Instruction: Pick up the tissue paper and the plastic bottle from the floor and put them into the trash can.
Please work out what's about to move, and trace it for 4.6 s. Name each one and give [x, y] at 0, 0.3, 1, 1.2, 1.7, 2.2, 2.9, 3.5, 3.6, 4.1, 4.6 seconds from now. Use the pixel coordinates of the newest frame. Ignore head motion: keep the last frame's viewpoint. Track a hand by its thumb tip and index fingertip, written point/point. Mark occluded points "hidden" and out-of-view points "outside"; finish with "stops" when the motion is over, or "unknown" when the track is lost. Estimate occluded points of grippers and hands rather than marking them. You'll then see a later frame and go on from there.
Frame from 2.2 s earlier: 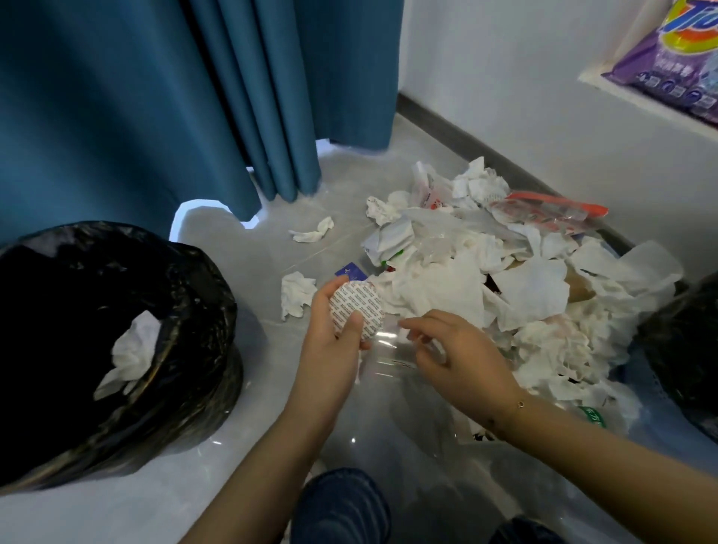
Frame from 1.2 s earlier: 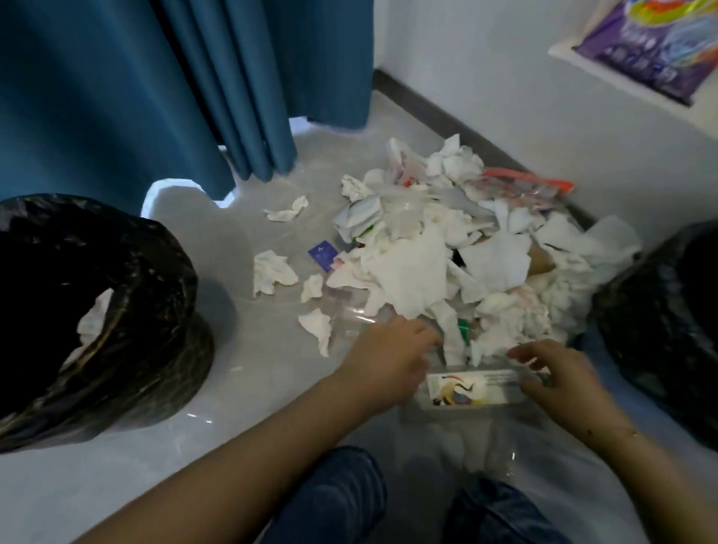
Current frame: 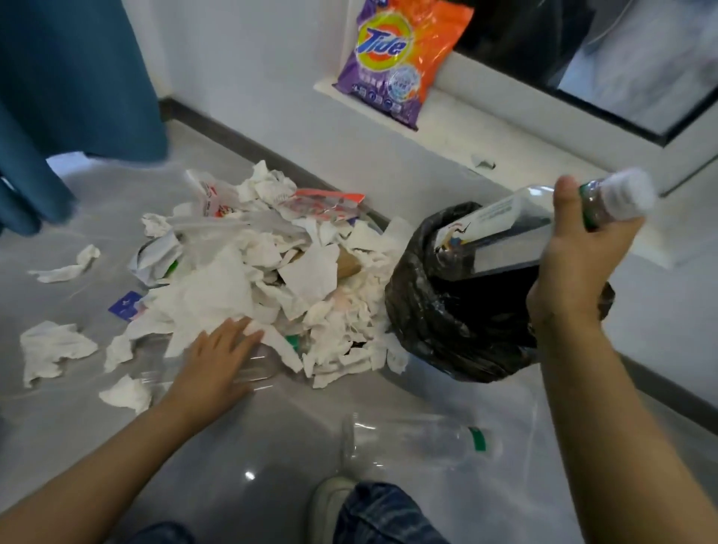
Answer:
clear plastic bottle with green neck band: [527, 224] [475, 280] [480, 275] [480, 275] [480, 275] [480, 275] [480, 275] [480, 275] [480, 275] [480, 275] [490, 256]
clear plastic bottle with green neck band: [415, 441] [415, 441] [415, 441] [415, 444] [378, 430] [558, 226] [513, 318] [597, 314] stops
clear plastic bottle with green neck band: [213, 368] [215, 369] [234, 389] [213, 397] [229, 385] [324, 279] [475, 224] [530, 223] [564, 192] [508, 290] [504, 276]
left hand: [245, 404]/[256, 341] [268, 386]/[261, 319] [281, 406]/[295, 350] [259, 427]/[289, 364] [286, 409]/[303, 339] [375, 306]/[353, 211] [527, 215]/[488, 142] [535, 251]/[513, 145] [484, 273]/[469, 179] [437, 303]/[439, 265] [394, 282]/[403, 245]
right hand: [563, 180]/[600, 181] [494, 256]/[518, 262] [457, 395]/[457, 389] [478, 408]/[508, 434] [443, 385]/[442, 387] [606, 152]/[626, 134] [548, 267]/[555, 258] [572, 121]/[568, 152] [655, 96]/[644, 142] [512, 257]/[532, 263] [491, 224]/[498, 216]

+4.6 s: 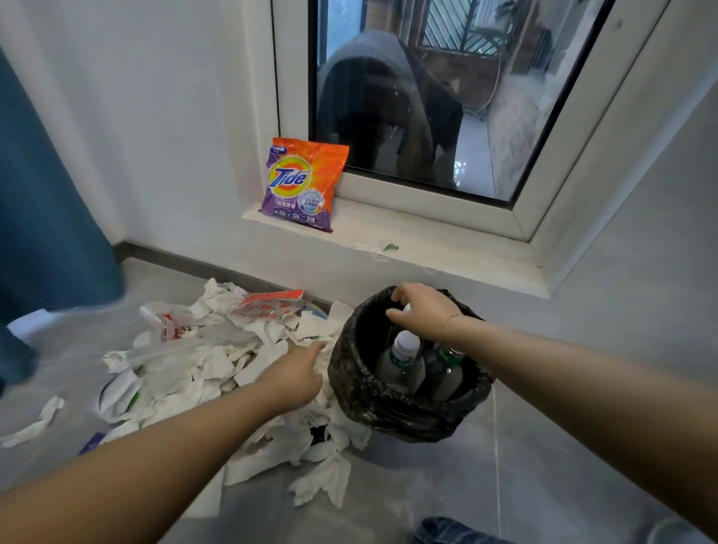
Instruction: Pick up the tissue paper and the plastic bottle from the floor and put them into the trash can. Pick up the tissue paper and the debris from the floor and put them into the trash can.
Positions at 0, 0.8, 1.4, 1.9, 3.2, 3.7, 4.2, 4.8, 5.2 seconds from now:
small crumpled white tissue pieces: [22, 511] [22, 511] [22, 511] [22, 511] [11, 510] outside outside [83, 541] [91, 532]
bunch of white tissue paper: [322, 479] [322, 479] [322, 479] [322, 479] [257, 504] [265, 486] [277, 481] [280, 481] [325, 456]
left hand: [322, 371]/[327, 336] [166, 469]/[193, 406] [102, 493]/[146, 455] [126, 531]/[92, 502] [27, 522]/[9, 513] outside/[30, 524] outside outside outside/[94, 526]
right hand: [384, 307]/[393, 297] [273, 406]/[281, 397] [236, 419]/[240, 413] [232, 444]/[223, 440] [242, 515]/[235, 516] [245, 520]/[246, 495] [259, 461]/[253, 493] [263, 477]/[262, 491] [307, 471]/[320, 438]

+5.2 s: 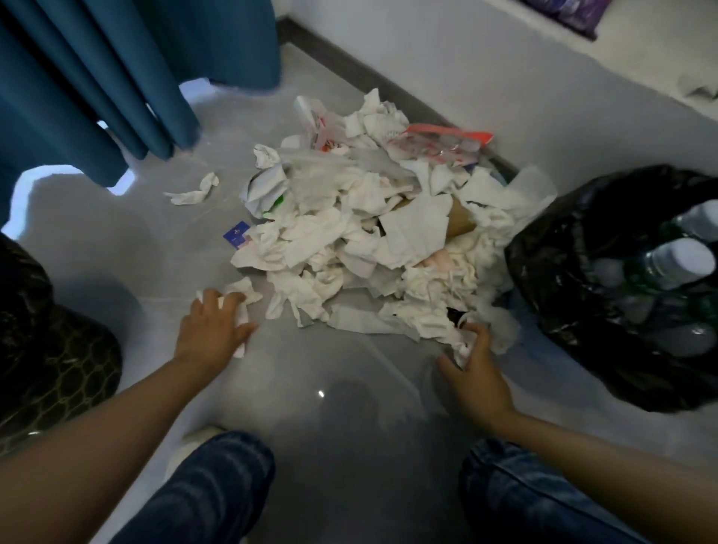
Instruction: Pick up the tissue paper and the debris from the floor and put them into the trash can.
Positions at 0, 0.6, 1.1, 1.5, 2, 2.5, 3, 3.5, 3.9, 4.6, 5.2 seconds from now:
small crumpled white tissue pieces: [233, 305] [262, 331] [301, 329] [291, 356] [329, 311] [336, 332] [339, 354] [291, 372] [101, 326] outside hidden
bunch of white tissue paper: [462, 345] [457, 351] [466, 341] [444, 338] [462, 280] [414, 311] [405, 321] [406, 324] [277, 262] outside outside
left hand: [252, 326]/[236, 301] [274, 321]/[282, 313] [316, 304]/[315, 296] [289, 369]/[296, 347] [353, 306]/[354, 280] [344, 338]/[345, 300] [342, 360]/[331, 352] [313, 370]/[322, 342] [152, 273]/[149, 281] outside outside
right hand: [439, 352]/[462, 325] [453, 356]/[460, 360] [457, 352]/[459, 346] [429, 322]/[431, 325] [441, 274]/[447, 253] [421, 326]/[416, 281] [404, 337]/[406, 295] [399, 333]/[413, 339] [263, 243]/[283, 247] outside outside

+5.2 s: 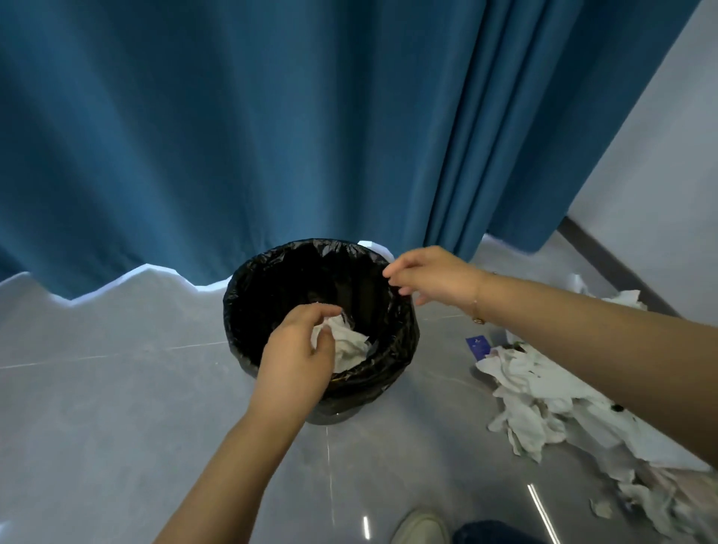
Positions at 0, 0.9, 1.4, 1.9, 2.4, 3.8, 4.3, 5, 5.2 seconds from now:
small wad of white tissue scraps: hidden [535, 439] [524, 452] [506, 438] [521, 467] [481, 436] [489, 401] [522, 442] [534, 446]
bunch of white and pink tissues: hidden [706, 509] [706, 509] [706, 509] [706, 509] [706, 509] [563, 446] [656, 507] [692, 535]
left hand: [326, 322]/[345, 306] [538, 462]/[551, 426] [533, 466]/[537, 440] [516, 436]/[512, 415] [543, 494]/[540, 452] [488, 428]/[497, 435] [513, 415]/[502, 402] [523, 448]/[505, 459] [529, 453]/[521, 456]
right hand: [394, 278]/[383, 280] outside outside/[637, 529] [601, 509]/[607, 518] [619, 504]/[616, 514] [599, 503]/[588, 496] [543, 448]/[562, 438] [635, 503]/[630, 512] [672, 533]/[682, 537]

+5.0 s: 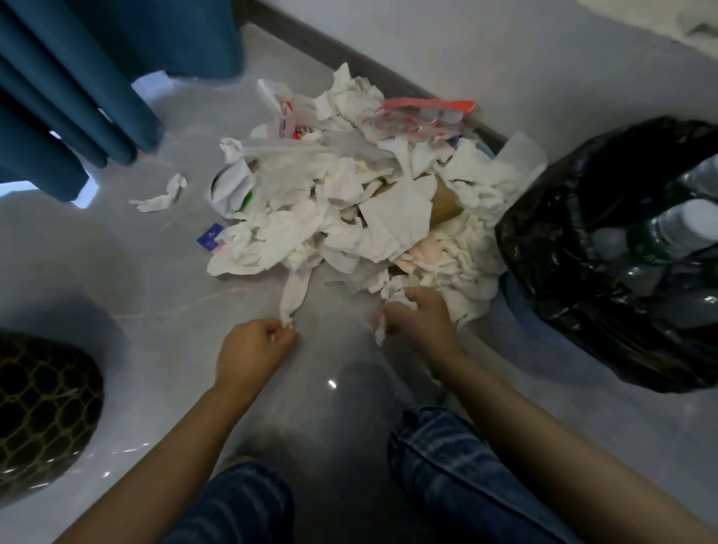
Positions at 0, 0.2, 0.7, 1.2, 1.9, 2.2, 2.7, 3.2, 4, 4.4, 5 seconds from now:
small black wrapper: hidden hidden hidden hidden hidden hidden hidden [215, 193] outside hidden hidden
small wad of white tissue scraps: [286, 320] [292, 319] [315, 323] [330, 325] [338, 321] [330, 323] [296, 325] [37, 365] hidden hidden hidden
bunch of white and pink tissues: [395, 305] [430, 304] [441, 266] [426, 265] [448, 301] [433, 317] [417, 294] [170, 207] outside outside outside
left hand: [288, 326]/[276, 351] [292, 329]/[280, 341] [304, 313]/[302, 327] [340, 323]/[334, 328] [363, 308]/[357, 303] [352, 309]/[347, 305] [320, 310]/[317, 306] [58, 310]/[55, 308] outside outside [39, 297]/[77, 251]
right hand: [382, 312]/[383, 322] [418, 313]/[424, 311] [426, 267]/[445, 242] [416, 261]/[426, 263] [451, 311]/[449, 291] [415, 331]/[428, 307] [406, 285]/[406, 290] [36, 124]/[41, 163] outside outside [158, 139]/[144, 165]

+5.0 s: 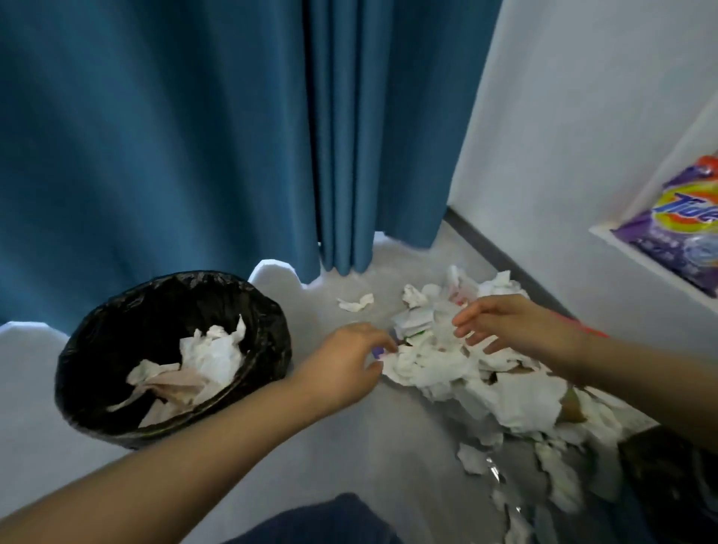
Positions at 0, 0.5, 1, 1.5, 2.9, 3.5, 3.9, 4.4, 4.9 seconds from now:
small folded white tissue: hidden hidden hidden [425, 422] [425, 422] [426, 418] [480, 406] [433, 424] [448, 433]
white tissue sheet: hidden hidden hidden [483, 400] [482, 399] [481, 379] [475, 407] [439, 422] [423, 412]
crumpled white tissue scrap: [473, 459] [473, 459] [473, 459] [473, 459] [473, 459] [473, 459] [473, 459] [476, 461] [490, 455]
left hand: [380, 359]/[398, 345] [438, 375]/[435, 346] [437, 365]/[433, 369] [423, 350]/[421, 355] [390, 425]/[404, 414] [404, 400]/[418, 401] [466, 389]/[467, 392] [413, 418]/[414, 409] [416, 407]/[429, 417]
right hand: [466, 320]/[452, 326] [508, 368]/[506, 378] [504, 374]/[505, 381] [498, 383]/[493, 389] [499, 388]/[497, 391] [499, 376]/[493, 376] [481, 395]/[478, 392] [478, 467]/[471, 436] [490, 439]/[489, 442]

